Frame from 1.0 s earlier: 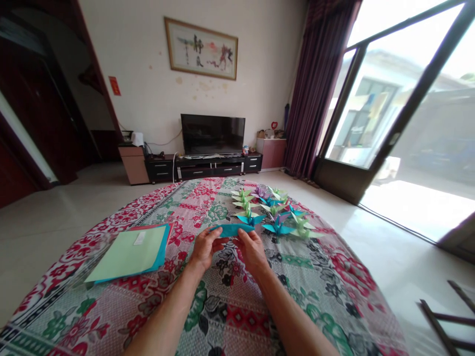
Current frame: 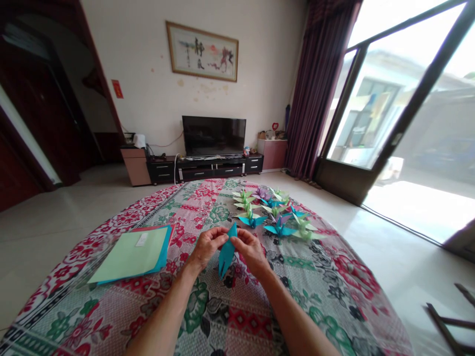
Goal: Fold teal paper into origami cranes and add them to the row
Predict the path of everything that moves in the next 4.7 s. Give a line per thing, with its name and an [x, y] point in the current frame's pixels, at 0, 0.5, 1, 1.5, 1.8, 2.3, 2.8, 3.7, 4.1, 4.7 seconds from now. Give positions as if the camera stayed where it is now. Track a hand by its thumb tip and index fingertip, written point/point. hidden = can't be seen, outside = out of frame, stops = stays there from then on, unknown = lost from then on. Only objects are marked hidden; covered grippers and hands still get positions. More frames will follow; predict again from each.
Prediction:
partly folded teal paper crane: [228, 248] [228, 252] [226, 253] [226, 249] [227, 248] [227, 247] [230, 245] [232, 238] stops
left hand: [229, 237]/[229, 232] [228, 235]/[227, 236] [228, 234]/[227, 237] [225, 231]/[225, 235] [225, 232]/[223, 222] [225, 232]/[223, 231] [228, 239]/[226, 236] [230, 239]/[230, 238] stops
right hand: [232, 238]/[231, 233] [230, 242]/[228, 240] [227, 244]/[227, 246] [226, 245]/[224, 242] [227, 245]/[225, 237] [227, 246]/[226, 238] [230, 243]/[229, 234] [231, 242]/[232, 230] stops

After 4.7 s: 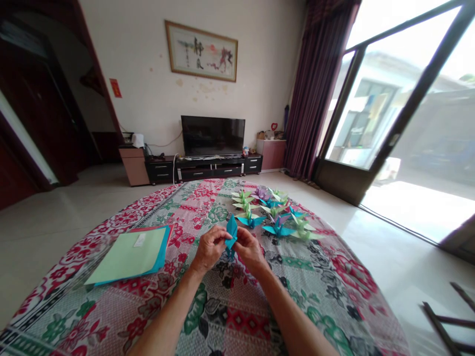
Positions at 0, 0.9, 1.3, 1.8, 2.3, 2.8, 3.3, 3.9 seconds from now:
left hand: [228, 239]/[232, 239] [226, 239]/[233, 240] [227, 237]/[227, 228] [228, 237]/[226, 225] [229, 237]/[228, 226] [230, 239]/[234, 236] [235, 244]/[238, 241] [232, 239]/[231, 245]
right hand: [230, 242]/[231, 230] [239, 234]/[233, 231] [233, 239]/[232, 230] [232, 239]/[230, 232] [234, 237]/[231, 234] [239, 233]/[236, 231] [243, 233]/[241, 232] [237, 235]/[236, 235]

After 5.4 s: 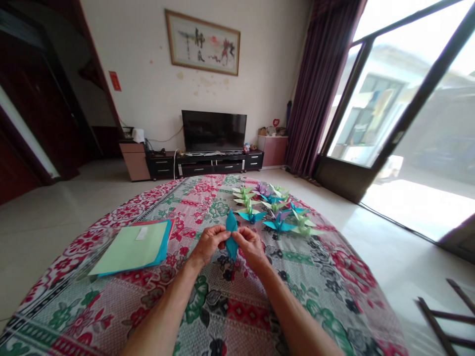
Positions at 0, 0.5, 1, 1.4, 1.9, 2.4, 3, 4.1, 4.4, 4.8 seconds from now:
left hand: [231, 233]/[227, 239] [229, 232]/[225, 239] [231, 232]/[230, 232] [230, 232]/[231, 227] [229, 233]/[231, 226] [229, 233]/[232, 229] [229, 233]/[231, 231] [229, 231]/[230, 227] stops
right hand: [233, 233]/[235, 238] [233, 233]/[232, 237] [236, 231]/[236, 236] [234, 232]/[233, 235] [234, 235]/[233, 228] [237, 234]/[233, 228] [237, 234]/[232, 231] [237, 232]/[234, 228] stops

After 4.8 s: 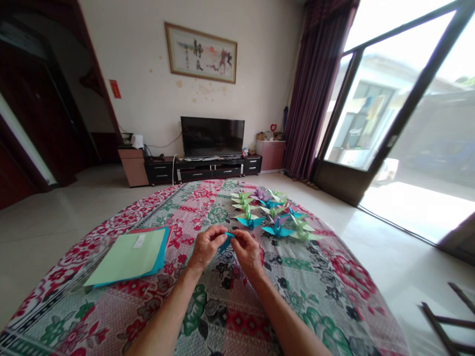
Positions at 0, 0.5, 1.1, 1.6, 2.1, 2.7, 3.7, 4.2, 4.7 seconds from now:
partly folded teal paper crane: [226, 241] [224, 243] [225, 243] [226, 242] [226, 244] [225, 248] [223, 251] [225, 239] [227, 236]
left hand: [225, 235]/[227, 232] [225, 235]/[225, 228] [226, 236]/[226, 228] [226, 240]/[231, 233] [226, 240]/[230, 237] [227, 241]/[229, 237] [226, 240]/[226, 242] [223, 235]/[223, 242] [225, 237]/[227, 237]
right hand: [232, 239]/[233, 233] [229, 241]/[229, 237] [233, 239]/[230, 239] [234, 241]/[230, 239] [233, 241]/[230, 240] [232, 241]/[229, 241] [231, 239]/[228, 246] [229, 244]/[226, 243] [230, 242]/[228, 239]

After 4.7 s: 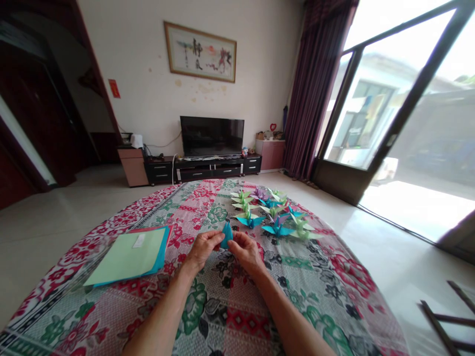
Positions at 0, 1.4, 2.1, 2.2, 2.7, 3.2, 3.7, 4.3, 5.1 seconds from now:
partly folded teal paper crane: [226, 235] [230, 238] [226, 235] [225, 235] [224, 235] [223, 236] [224, 234] [234, 239] [236, 242]
left hand: [225, 236]/[227, 236] [229, 241]/[232, 237] [225, 239]/[228, 234] [224, 239]/[227, 233] [225, 240]/[226, 233] [222, 241]/[225, 236] [225, 239]/[226, 233] [229, 240]/[234, 235] [231, 244]/[234, 239]
right hand: [230, 241]/[227, 238] [231, 240]/[230, 236] [232, 240]/[229, 233] [231, 241]/[228, 234] [229, 242]/[227, 237] [230, 242]/[228, 239] [232, 238]/[228, 239] [236, 240]/[233, 238] [239, 243]/[235, 239]

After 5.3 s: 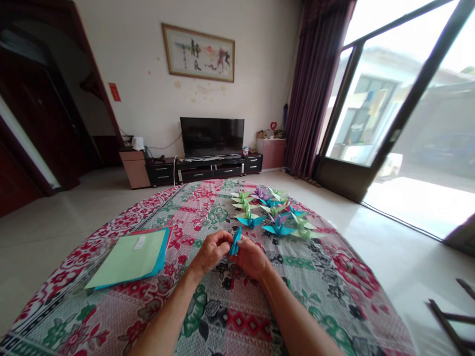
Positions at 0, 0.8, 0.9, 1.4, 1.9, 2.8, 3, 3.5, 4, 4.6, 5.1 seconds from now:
partly folded teal paper crane: [235, 242] [233, 236] [233, 236] [228, 235] [233, 235] [237, 238] [237, 237] [238, 238] [238, 238] [236, 239] [234, 241]
left hand: [230, 245]/[233, 244] [229, 242]/[232, 239] [229, 242]/[231, 240] [227, 241]/[229, 239] [226, 239]/[229, 238] [228, 244]/[232, 227] [230, 245]/[234, 229] [231, 243]/[234, 231] [233, 244]/[235, 242] stops

